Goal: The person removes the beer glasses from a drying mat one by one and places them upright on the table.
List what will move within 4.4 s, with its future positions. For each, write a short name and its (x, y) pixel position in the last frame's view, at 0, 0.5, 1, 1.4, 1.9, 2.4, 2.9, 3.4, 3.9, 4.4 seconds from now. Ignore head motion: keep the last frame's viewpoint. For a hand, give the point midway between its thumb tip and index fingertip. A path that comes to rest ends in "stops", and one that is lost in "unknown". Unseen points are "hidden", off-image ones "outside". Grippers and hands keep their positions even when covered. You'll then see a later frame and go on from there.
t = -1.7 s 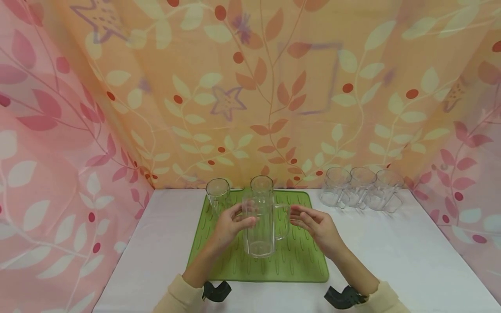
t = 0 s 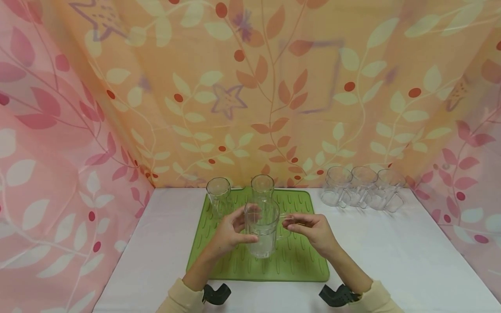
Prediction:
clear glass beer mug: (262, 228) (262, 228) (263, 228) (267, 225) (280, 219) (292, 212) (306, 207) (321, 203) (334, 207) (343, 209)
left hand: (258, 223) (258, 224) (259, 223) (257, 224) (254, 228) (240, 231) (227, 234) (216, 238) (207, 245) (203, 250)
right hand: (286, 225) (287, 226) (288, 225) (292, 224) (307, 219) (319, 215) (331, 213) (346, 214) (359, 217) (367, 221)

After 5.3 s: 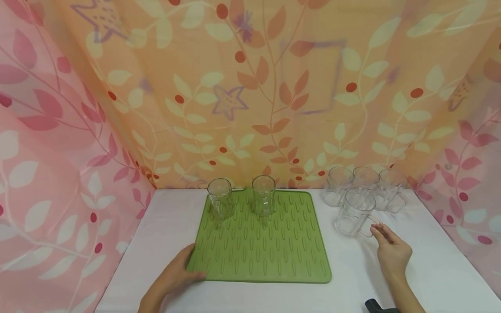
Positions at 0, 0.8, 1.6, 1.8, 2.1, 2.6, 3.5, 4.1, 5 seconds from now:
right hand: (377, 227) (375, 232) (383, 227) (384, 223) (376, 218) (334, 208) (282, 211) (264, 211) (261, 212)

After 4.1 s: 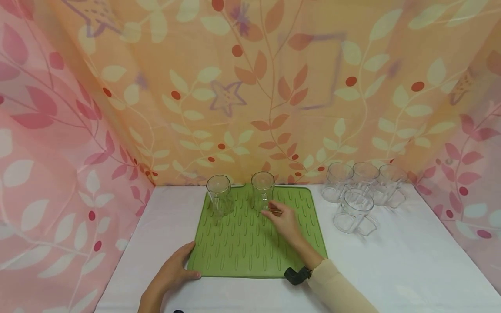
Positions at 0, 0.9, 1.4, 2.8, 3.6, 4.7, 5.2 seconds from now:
clear glass beer mug: (263, 192) (263, 192) (266, 193) (274, 198) (287, 201) stops
right hand: (263, 208) (260, 209) (272, 205) (289, 205) (306, 210) (310, 209) (310, 209)

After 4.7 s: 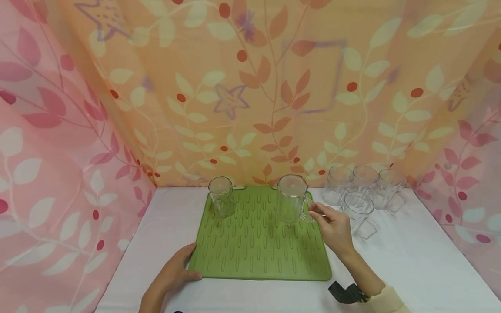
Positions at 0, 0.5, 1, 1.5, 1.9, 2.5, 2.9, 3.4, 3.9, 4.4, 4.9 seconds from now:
clear glass beer mug: (290, 200) (292, 200) (291, 198) (289, 197) (287, 196) (284, 196) (282, 198) (277, 202) (275, 205) (272, 208) (271, 211)
left hand: (196, 263) (196, 263) (195, 263) (195, 263) (198, 248) (216, 234) (229, 222) (242, 209) (248, 200) (255, 194) (263, 196)
right hand: (311, 211) (311, 210) (310, 209) (308, 210) (307, 212) (304, 213) (301, 214) (297, 217) (293, 223) (290, 225) (289, 229)

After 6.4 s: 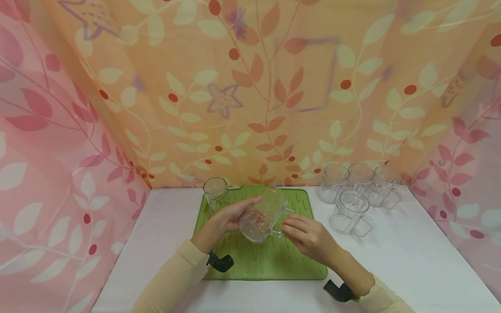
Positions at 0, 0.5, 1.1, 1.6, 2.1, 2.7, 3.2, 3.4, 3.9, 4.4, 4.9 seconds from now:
clear glass beer mug: (263, 216) (262, 215) (259, 218) (258, 222) (261, 225) (263, 226) stops
left hand: (262, 208) (261, 208) (255, 211) (254, 214) (257, 220) (259, 224) stops
right hand: (280, 233) (283, 229) (292, 216) (292, 209) (288, 214) (287, 221) (286, 220) (288, 220) (288, 223) (289, 219) (291, 219)

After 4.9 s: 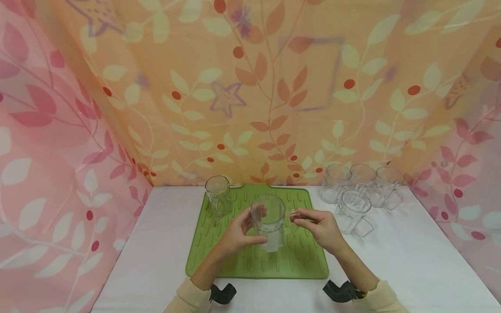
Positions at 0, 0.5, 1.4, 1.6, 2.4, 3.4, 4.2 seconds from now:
clear glass beer mug: (268, 223) (274, 220) (301, 203) (308, 196) (337, 185) (372, 181) (395, 181)
left hand: (265, 223) (265, 222) (244, 224) (234, 224) (220, 232) (209, 243) (204, 249)
right hand: (293, 218) (298, 217) (326, 203) (334, 199) (364, 193) (404, 191) (426, 197)

